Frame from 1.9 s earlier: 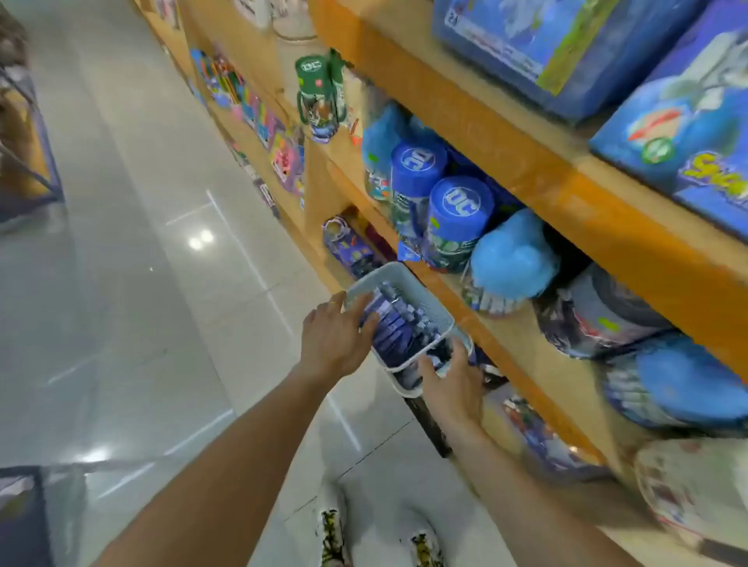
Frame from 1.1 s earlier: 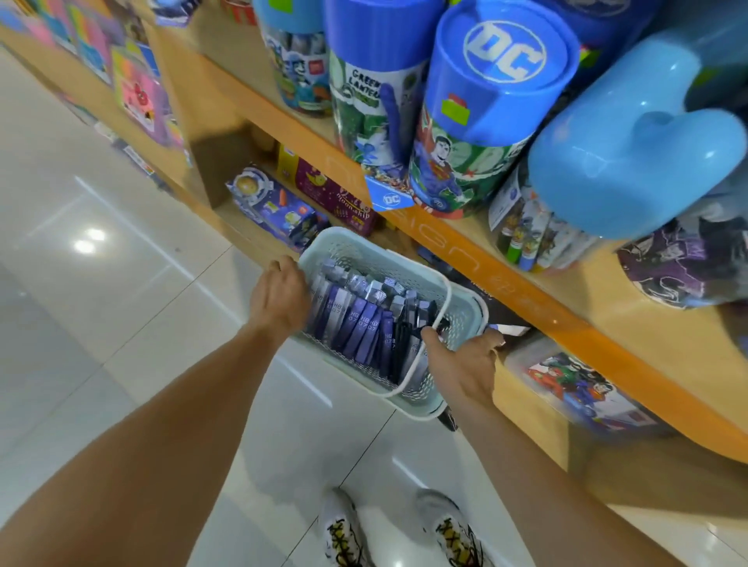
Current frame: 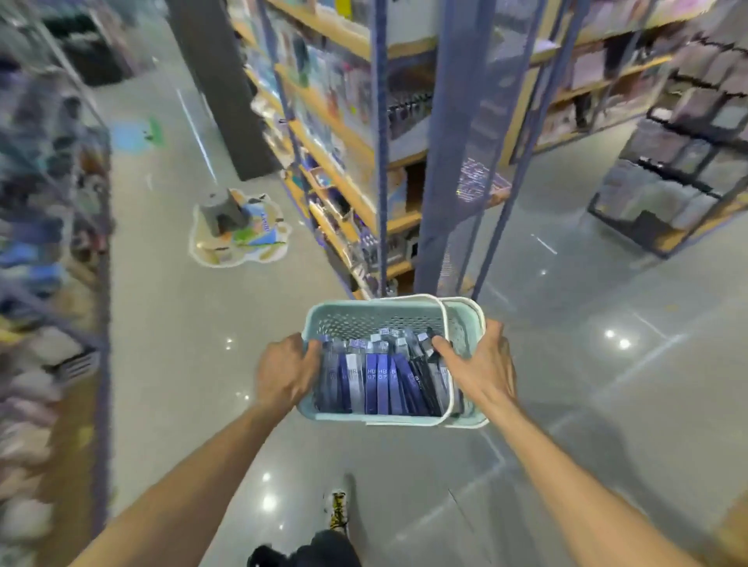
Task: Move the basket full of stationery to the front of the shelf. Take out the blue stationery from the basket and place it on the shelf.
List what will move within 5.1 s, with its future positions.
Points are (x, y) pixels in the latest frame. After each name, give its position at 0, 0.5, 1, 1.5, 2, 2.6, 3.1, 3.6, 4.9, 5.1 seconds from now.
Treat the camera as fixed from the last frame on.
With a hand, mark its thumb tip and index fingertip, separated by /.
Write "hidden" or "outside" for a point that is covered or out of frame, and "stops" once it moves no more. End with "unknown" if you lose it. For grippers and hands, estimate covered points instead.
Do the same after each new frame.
pale green plastic basket: (392, 361) (166, 290) (119, 201) (91, 140) (113, 91) (169, 74) (218, 116) (253, 173) (255, 176) (259, 180)
left hand: (316, 334)/(305, 360) (89, 285)/(89, 309) (58, 201)/(53, 213) (44, 137)/(42, 148) (82, 79)/(79, 92) (156, 58)/(151, 66) (220, 102)/(222, 106) (250, 162)/(252, 163) (255, 169)/(261, 168) (252, 170)/(259, 168)
right hand: (435, 340)/(477, 332) (194, 260)/(235, 246) (138, 180)/(169, 177) (105, 122)/(134, 123) (126, 78)/(152, 81) (179, 67)/(198, 75) (221, 115)/(229, 122) (258, 171)/(267, 179) (250, 171)/(255, 170) (255, 179)/(262, 177)

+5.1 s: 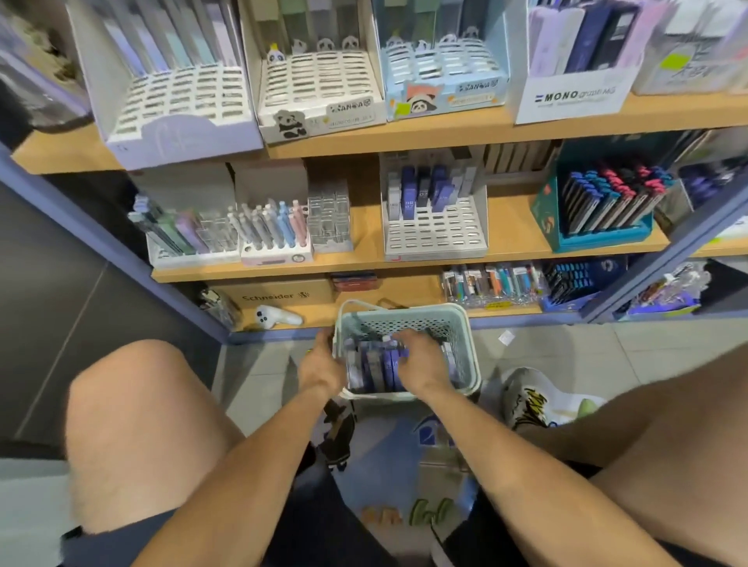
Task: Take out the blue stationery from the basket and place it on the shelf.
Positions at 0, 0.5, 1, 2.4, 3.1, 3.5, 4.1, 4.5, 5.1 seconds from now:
blue pencil lead case: hidden hidden hidden (416, 331) (439, 235) (434, 210) (413, 201) (408, 201) (409, 196)
blue pencil lead case: hidden hidden hidden (391, 320) (423, 250) (388, 231) (384, 238) (387, 237) (398, 236)
blue pencil lead case: hidden hidden hidden hidden (410, 266) (376, 251) (376, 257) (380, 257) (390, 255)
left hand: (335, 358)/(328, 330) (328, 363)/(326, 340) (382, 363)/(385, 338) (390, 321)/(386, 316) (421, 261)/(411, 245) (387, 244)/(379, 236) (385, 250)/(375, 244) (389, 248)/(377, 242) (397, 248)/(388, 242)
right hand: (406, 361)/(396, 337) (460, 349)/(459, 333) (406, 371)/(417, 359) (415, 326)/(420, 321) (418, 245)/(418, 244) (436, 213)/(434, 211) (414, 206)/(411, 202) (408, 211)/(414, 203) (394, 238)/(402, 228)

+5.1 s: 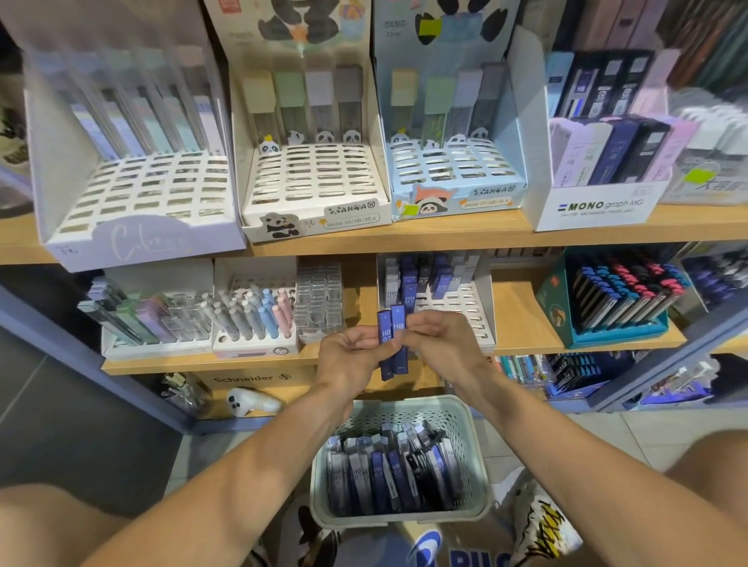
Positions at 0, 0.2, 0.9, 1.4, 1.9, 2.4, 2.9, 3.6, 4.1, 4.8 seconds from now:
blue pencil lead case: (400, 339) (419, 317) (412, 306) (412, 298) stops
blue pencil lead case: (386, 345) (385, 342) (381, 331) (390, 328) (427, 309) (412, 316) stops
left hand: (397, 346)/(386, 336) (399, 342)/(386, 333) (387, 336)/(386, 323) (391, 333)/(384, 320) (389, 335)/(395, 316) (391, 348)/(400, 316) (392, 353)/(399, 318) (369, 488)/(355, 475) (374, 483)/(361, 475) (379, 479)/(369, 470)
right hand: (393, 335)/(402, 323) (416, 322)/(423, 319) (413, 314)/(413, 316) (423, 310)/(430, 303) (451, 310)/(440, 314) (419, 324)/(420, 334) (429, 331)/(430, 331) (395, 472)/(407, 454) (384, 477)/(390, 468) (378, 480)/(383, 481)

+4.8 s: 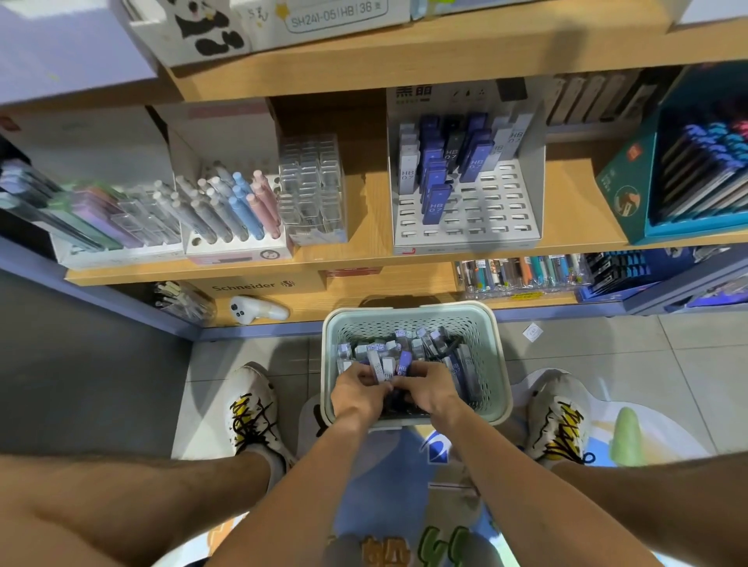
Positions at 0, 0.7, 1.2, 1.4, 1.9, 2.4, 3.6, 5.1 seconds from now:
white pencil lead case: (375, 366) (391, 310) (425, 221) (418, 211) (396, 158) (407, 175) (408, 180) (411, 164)
white pencil lead case: (388, 368) (412, 333) (452, 249) (444, 232) (481, 212) (483, 212) (473, 220) (412, 182)
blue pencil lead case: (403, 365) (464, 338) (509, 229) (492, 220) (528, 213) (532, 214) (526, 223) (508, 225)
blue pencil lead case: hidden (476, 342) (520, 232) (501, 221) (535, 214) (541, 215) (533, 224) (516, 226)
left hand: (392, 385)/(381, 377) (407, 330)/(409, 320) (441, 249)/(440, 237) (428, 234)/(418, 212) (399, 167)/(394, 165) (409, 179)/(403, 179) (406, 196)/(393, 172) (403, 191)/(398, 181)
right hand: (391, 386)/(396, 388) (455, 317)/(449, 326) (451, 224)/(453, 220) (443, 214)/(448, 212) (487, 200)/(489, 201) (491, 198)/(493, 200) (480, 205)/(483, 207) (465, 216)/(465, 213)

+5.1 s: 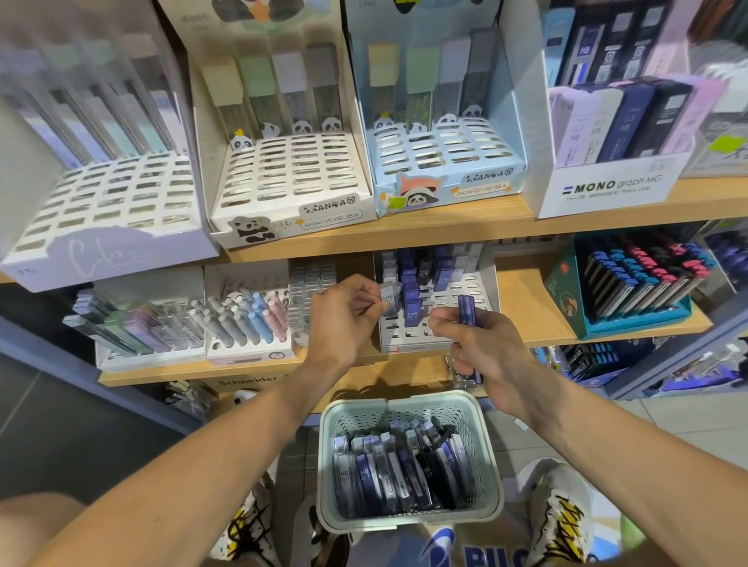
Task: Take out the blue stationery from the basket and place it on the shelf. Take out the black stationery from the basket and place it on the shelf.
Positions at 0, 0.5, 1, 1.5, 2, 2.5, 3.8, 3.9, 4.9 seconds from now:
blue pencil lead case: (467, 330) (469, 332) (447, 346) (438, 348) (428, 325) (408, 315) (413, 321) stops
blue pencil lead case: (473, 331) (474, 333) (451, 326) (453, 329) (465, 333) (464, 329) (452, 285) (448, 286) (445, 282)
left hand: (385, 303)/(380, 297) (392, 308)/(385, 300) (442, 357)/(424, 346) (442, 370)/(430, 353) (431, 345)/(424, 332) (409, 327)/(406, 318) (407, 336)/(403, 329) (408, 340)/(402, 330) (408, 469)/(406, 442)
right hand: (433, 323)/(434, 320) (433, 326)/(435, 323) (448, 320)/(433, 323) (425, 327)/(423, 327) (461, 320)/(441, 316) (460, 327)/(464, 319) (468, 286)/(456, 285) (468, 285)/(456, 289) (437, 476)/(447, 463)

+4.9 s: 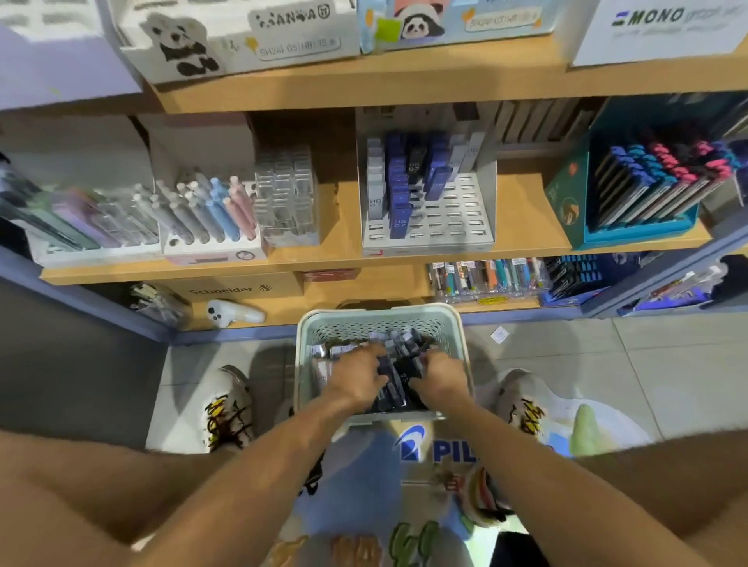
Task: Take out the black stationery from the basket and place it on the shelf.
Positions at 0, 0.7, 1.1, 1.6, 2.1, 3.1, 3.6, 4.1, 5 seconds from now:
black pencil lead case: hidden (410, 369) (410, 376) (405, 339) (410, 327) (440, 201) (441, 160) (429, 166) (419, 161)
bunch of black pencil lead cases: (397, 376) (405, 372) (401, 376) (400, 349) (401, 334) (385, 253) (392, 256) (391, 253) (405, 249)
left hand: (385, 375)/(385, 351) (395, 375)/(404, 359) (394, 384)/(402, 368) (406, 375)/(405, 338) (407, 357)/(418, 333) (400, 260)/(413, 254) (408, 265)/(419, 253) (407, 262)/(417, 247) (422, 259)/(434, 247)
right hand: (413, 381)/(424, 370) (414, 385)/(418, 367) (408, 390)/(408, 373) (401, 345)/(407, 343) (391, 336)/(396, 291) (455, 186)/(458, 169) (436, 149)/(447, 173) (432, 163)/(438, 169) (427, 235)/(425, 220)

